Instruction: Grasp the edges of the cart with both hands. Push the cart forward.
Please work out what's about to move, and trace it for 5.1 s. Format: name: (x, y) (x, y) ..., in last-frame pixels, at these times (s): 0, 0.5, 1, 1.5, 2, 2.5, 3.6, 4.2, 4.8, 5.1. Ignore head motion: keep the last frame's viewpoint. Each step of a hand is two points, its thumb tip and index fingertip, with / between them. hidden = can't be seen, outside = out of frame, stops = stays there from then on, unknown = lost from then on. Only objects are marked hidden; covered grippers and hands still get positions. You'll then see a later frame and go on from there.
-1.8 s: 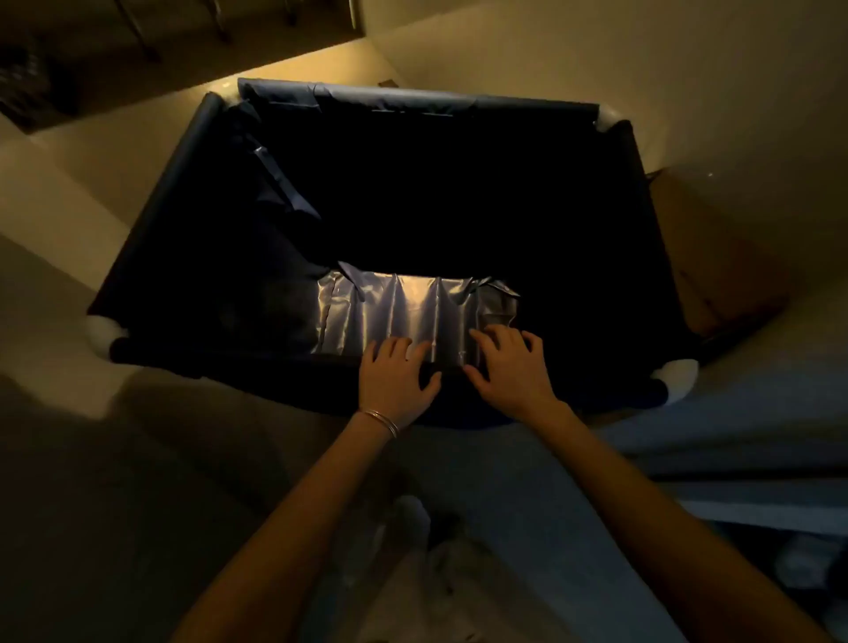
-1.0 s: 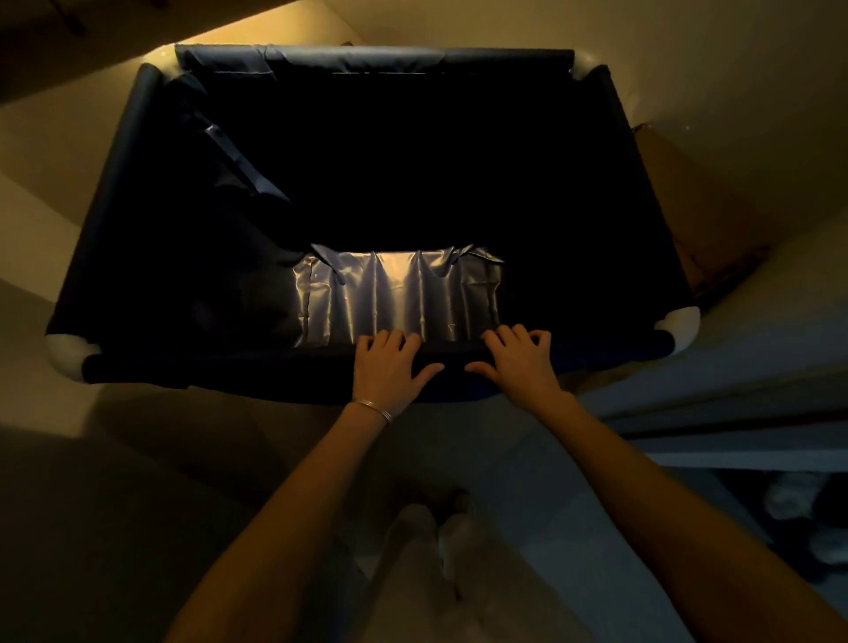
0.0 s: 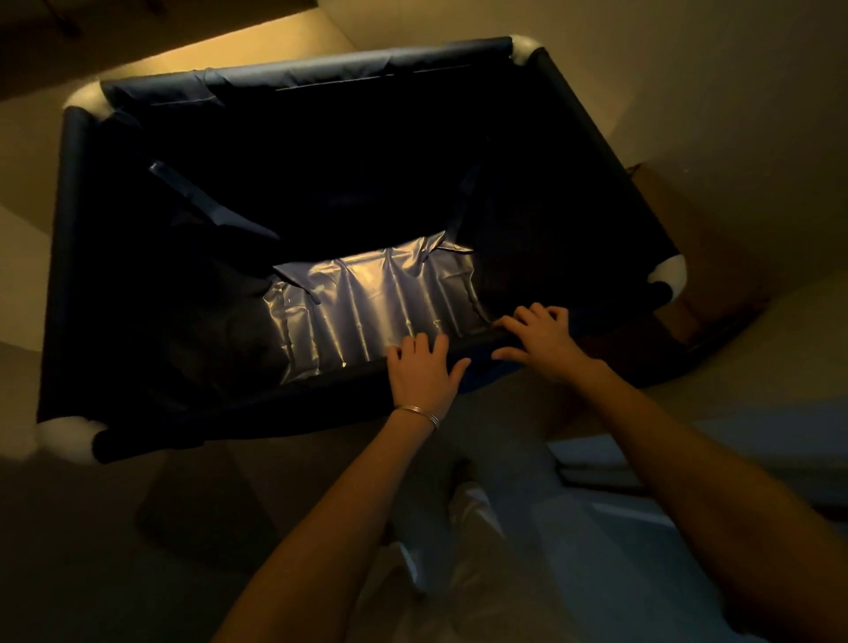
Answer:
empty navy fabric laundry cart: (342, 239) (367, 208) (324, 188) (302, 161) (305, 113) (304, 57) (214, 26) (192, 21) (198, 24) (196, 14)
left hand: (461, 361)/(436, 350) (484, 307)/(456, 301) (463, 265)/(440, 263) (453, 213)/(434, 207) (444, 133)/(423, 114) (431, 143)/(409, 118) (262, 220)/(242, 182) (208, 170)/(198, 135) (229, 173)/(216, 160) (237, 160)/(223, 146)
right hand: (491, 352)/(498, 325) (509, 298)/(509, 274) (491, 244)/(482, 231) (469, 176)/(463, 169) (463, 98)/(451, 91) (457, 117)/(443, 87) (314, 194)/(308, 158) (239, 163)/(257, 140) (250, 164)/(282, 164) (249, 137)/(286, 148)

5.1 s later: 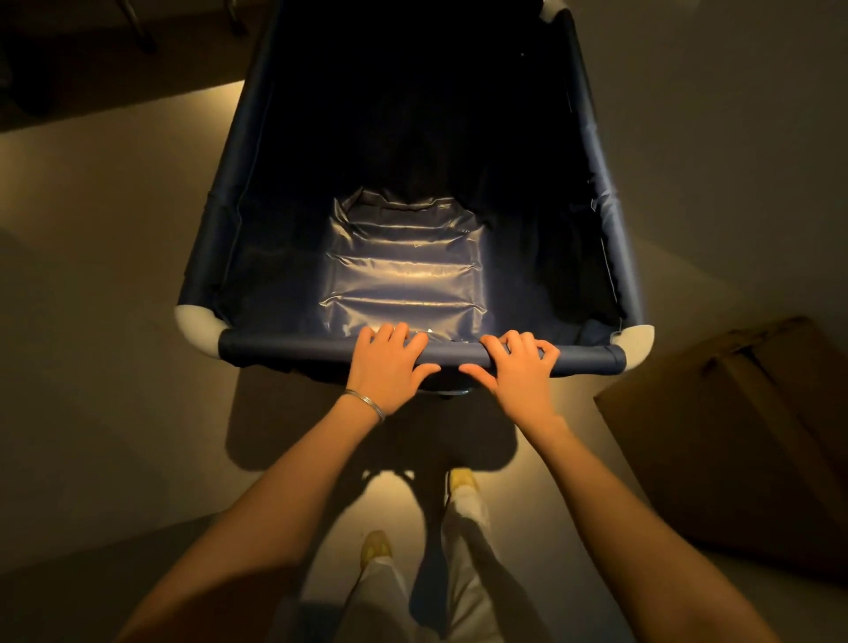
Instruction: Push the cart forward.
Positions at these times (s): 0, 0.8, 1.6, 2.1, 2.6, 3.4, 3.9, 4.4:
empty navy fabric laundry cart: (415, 192) (399, 71) outside outside outside (452, 58) (478, 59) (438, 11)
left hand: (432, 367)/(413, 342) (447, 211)/(426, 200) (399, 74)/(375, 92) (385, 64)/(362, 66) (443, 95)/(427, 95) (565, 136)/(555, 133) (582, 147)/(568, 143) (518, 116)/(503, 118)
right hand: (465, 356)/(485, 347) (472, 208)/(484, 199) (413, 80)/(413, 64) (405, 61)/(400, 43) (455, 78)/(456, 65) (565, 119)/(551, 101) (586, 139)/(571, 125) (528, 106)/(515, 91)

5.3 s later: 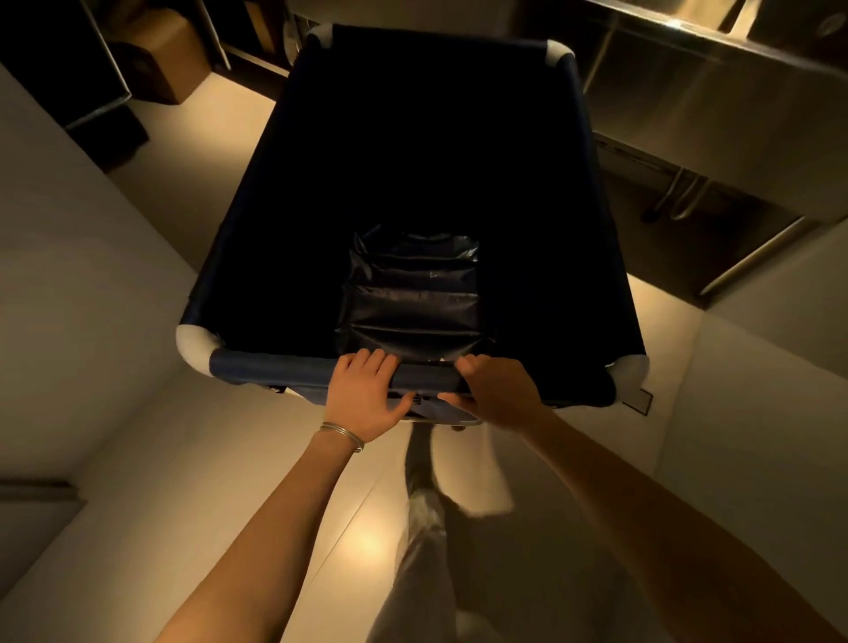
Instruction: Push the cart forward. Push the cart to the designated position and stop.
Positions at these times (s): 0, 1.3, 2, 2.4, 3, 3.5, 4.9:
empty navy fabric laundry cart: (424, 223) (396, 133) (496, 217) (494, 219) (417, 144) (356, 91) (189, 5)
left hand: (411, 390)/(392, 368) (473, 246)/(447, 250) (606, 336)/(568, 349) (599, 337)/(563, 341) (489, 264)/(462, 270) (421, 196)/(394, 198) (276, 73)/(255, 82)
right hand: (442, 390)/(459, 369) (493, 234)/(495, 218) (620, 312)/(606, 296) (618, 309)/(604, 298) (513, 256)/(516, 238) (444, 181)/(440, 163) (290, 66)/(283, 58)

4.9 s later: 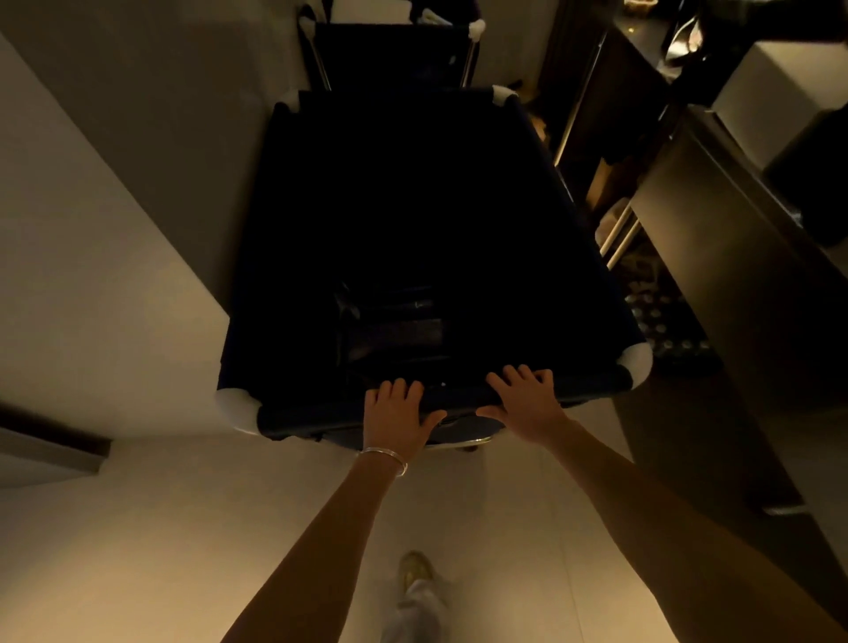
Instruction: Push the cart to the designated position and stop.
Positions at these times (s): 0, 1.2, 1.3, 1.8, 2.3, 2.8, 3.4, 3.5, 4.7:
empty navy fabric laundry cart: (417, 265) (408, 158) (409, 164) (398, 242) (397, 329) (394, 362) (385, 252) (386, 237) (389, 122)
left hand: (441, 410)/(415, 389) (414, 258)/(395, 246) (413, 266)/(396, 251) (403, 355)/(383, 330) (409, 504)/(381, 472) (410, 541)/(380, 518) (402, 395)/(379, 380) (401, 377)/(376, 374) (392, 215)/(372, 226)
right hand: (476, 404)/(488, 372) (442, 255)/(454, 237) (443, 262)/(455, 243) (437, 355)/(451, 327) (452, 492)/(468, 450) (457, 528)/(467, 480) (442, 391)/(451, 361) (439, 372)/(449, 344) (424, 228)/(432, 211)

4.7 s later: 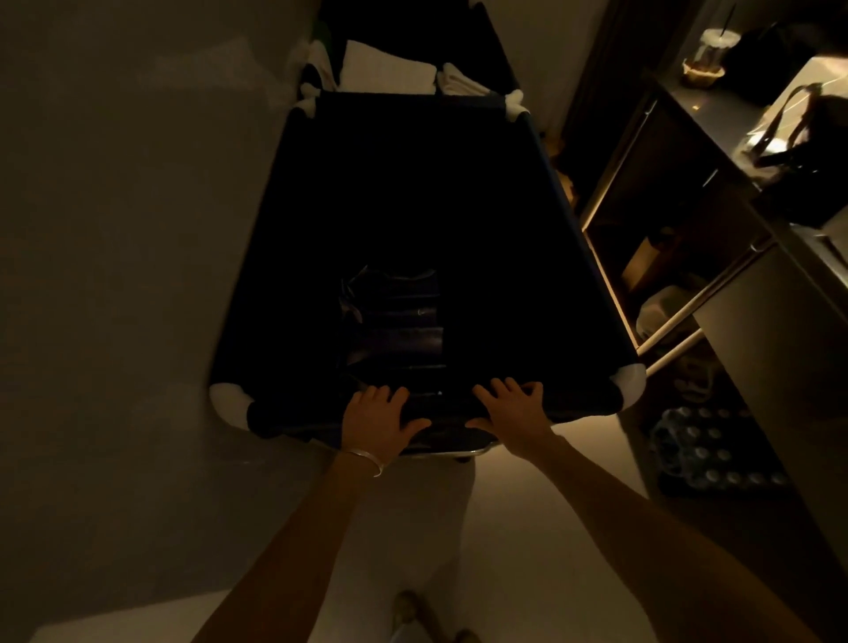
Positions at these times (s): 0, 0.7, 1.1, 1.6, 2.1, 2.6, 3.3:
empty navy fabric laundry cart: (421, 272) (411, 268) (422, 275) (455, 279) (453, 275) (451, 273) (445, 285)
left hand: (426, 423)/(394, 420) (421, 420)/(392, 407) (417, 420)/(391, 396) (497, 415)/(478, 389) (496, 409)/(479, 382) (485, 437)/(470, 410) (499, 412)/(479, 391)
right hand: (469, 429)/(478, 395) (462, 415)/(470, 380) (514, 409)/(514, 383) (556, 408)/(554, 383) (549, 411)/(552, 380) (557, 408)/(554, 380) (550, 411)/(554, 383)

